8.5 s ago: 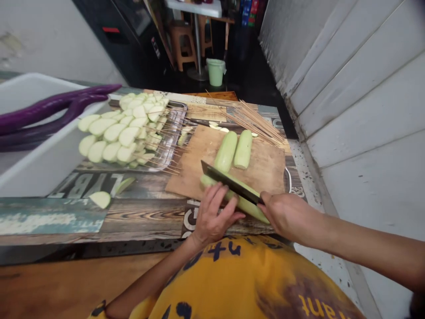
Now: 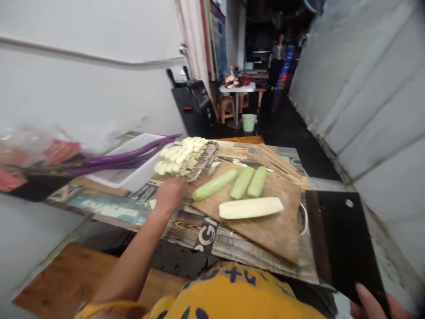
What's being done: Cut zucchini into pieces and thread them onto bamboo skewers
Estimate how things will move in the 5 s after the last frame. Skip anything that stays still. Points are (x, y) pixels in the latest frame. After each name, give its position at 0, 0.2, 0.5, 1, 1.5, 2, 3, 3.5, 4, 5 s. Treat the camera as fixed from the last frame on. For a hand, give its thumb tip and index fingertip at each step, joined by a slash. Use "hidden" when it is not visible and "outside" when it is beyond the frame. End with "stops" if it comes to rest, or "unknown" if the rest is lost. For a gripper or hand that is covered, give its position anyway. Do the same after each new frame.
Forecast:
black cleaver: hidden (337, 248) (344, 257) (343, 261) (344, 263) (346, 264) hidden hidden (313, 241) (290, 212)
long zucchini half, darker green: (251, 208) (251, 208) (251, 208) (251, 208) (257, 210) (254, 204) (245, 208) (248, 206) (245, 213) (241, 217)
short zucchini piece: (242, 183) (242, 183) (240, 177) (237, 169) (229, 178) stops
short zucchini piece: (257, 182) (257, 182) (263, 176) (249, 173) (244, 178) stops
left hand: (190, 186)/(190, 185) (221, 206)/(225, 195) (269, 185)/(266, 176) (251, 184)/(256, 177) (264, 229)/(266, 198) (258, 212)/(252, 206) (232, 224)/(233, 201) (241, 218)/(241, 201) (265, 209)/(269, 192) (266, 211)/(266, 210)

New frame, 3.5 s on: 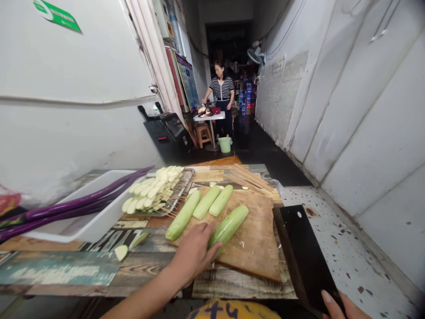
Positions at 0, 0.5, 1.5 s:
black cleaver: hidden (285, 248) (262, 225)
long zucchini half, darker green: (227, 228) (225, 236) (221, 242)
left hand: (219, 242)/(218, 224) (243, 227)/(245, 208) (243, 229)/(244, 228)

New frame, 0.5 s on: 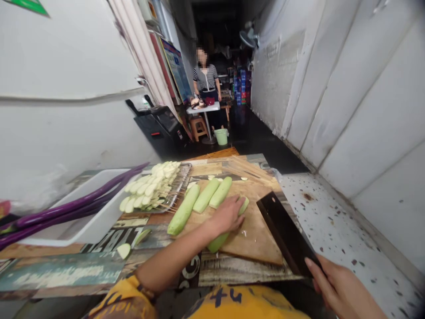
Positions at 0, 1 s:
black cleaver: (287, 233) (263, 213)
long zucchini half, darker green: (227, 226) (222, 233)
left hand: (244, 216)/(245, 198) (244, 218)/(245, 217)
right hand: (305, 258)/(311, 276) (305, 256)/(292, 247)

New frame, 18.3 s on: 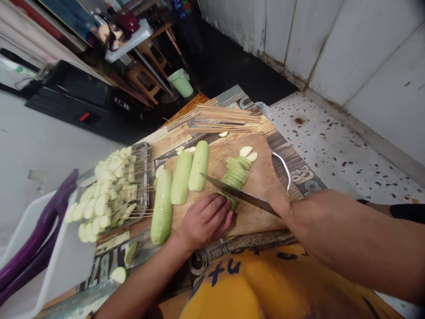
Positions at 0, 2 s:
left hand: (228, 214)/(233, 206) (225, 218)/(222, 218)

